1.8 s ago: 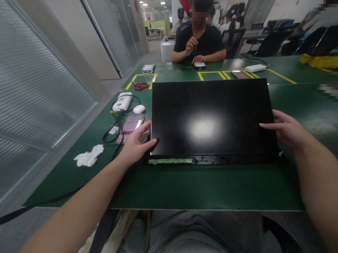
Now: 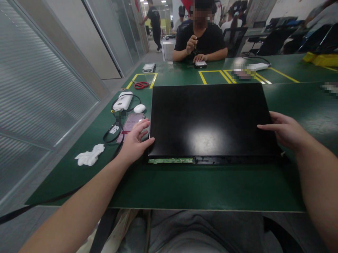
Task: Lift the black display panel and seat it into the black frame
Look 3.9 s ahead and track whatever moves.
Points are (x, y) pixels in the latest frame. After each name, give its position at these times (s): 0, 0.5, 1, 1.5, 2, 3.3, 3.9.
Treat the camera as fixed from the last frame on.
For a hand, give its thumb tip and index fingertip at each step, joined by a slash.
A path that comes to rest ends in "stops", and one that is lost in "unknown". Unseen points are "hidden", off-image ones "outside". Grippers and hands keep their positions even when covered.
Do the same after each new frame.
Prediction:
right hand: (255, 127)/(256, 115) (255, 126)/(257, 114) (255, 127)/(257, 115) (254, 127)/(255, 115) (251, 127)/(251, 117) (249, 127)/(250, 118) (248, 127)/(250, 118)

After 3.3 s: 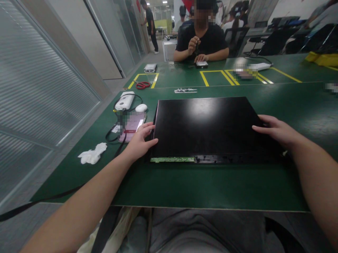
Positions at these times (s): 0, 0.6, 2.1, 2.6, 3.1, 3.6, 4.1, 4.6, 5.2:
left hand: (158, 140)/(158, 128) (158, 140)/(158, 128) (157, 140)/(157, 129) (161, 139)/(157, 129) (161, 139)/(157, 124) (161, 139)/(157, 124) (162, 139)/(158, 125) (168, 152)/(167, 134) (167, 151)/(167, 135)
right hand: (250, 127)/(252, 118) (250, 126)/(252, 118) (250, 126)/(251, 119) (250, 126)/(252, 118) (251, 126)/(252, 118) (254, 124)/(255, 120) (255, 124)/(256, 115) (253, 141)/(249, 118) (257, 151)/(249, 120)

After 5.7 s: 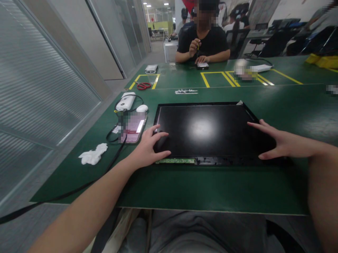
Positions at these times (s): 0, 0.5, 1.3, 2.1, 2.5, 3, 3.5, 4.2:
left hand: (168, 153)/(167, 136) (169, 153)/(168, 137) (166, 146)/(165, 134) (154, 139)/(157, 127) (156, 135)/(154, 122) (153, 133)/(149, 122) (157, 131)/(153, 123) (159, 136)/(159, 121)
right hand: (257, 155)/(250, 123) (257, 153)/(249, 124) (256, 131)/(255, 120) (261, 129)/(261, 127) stops

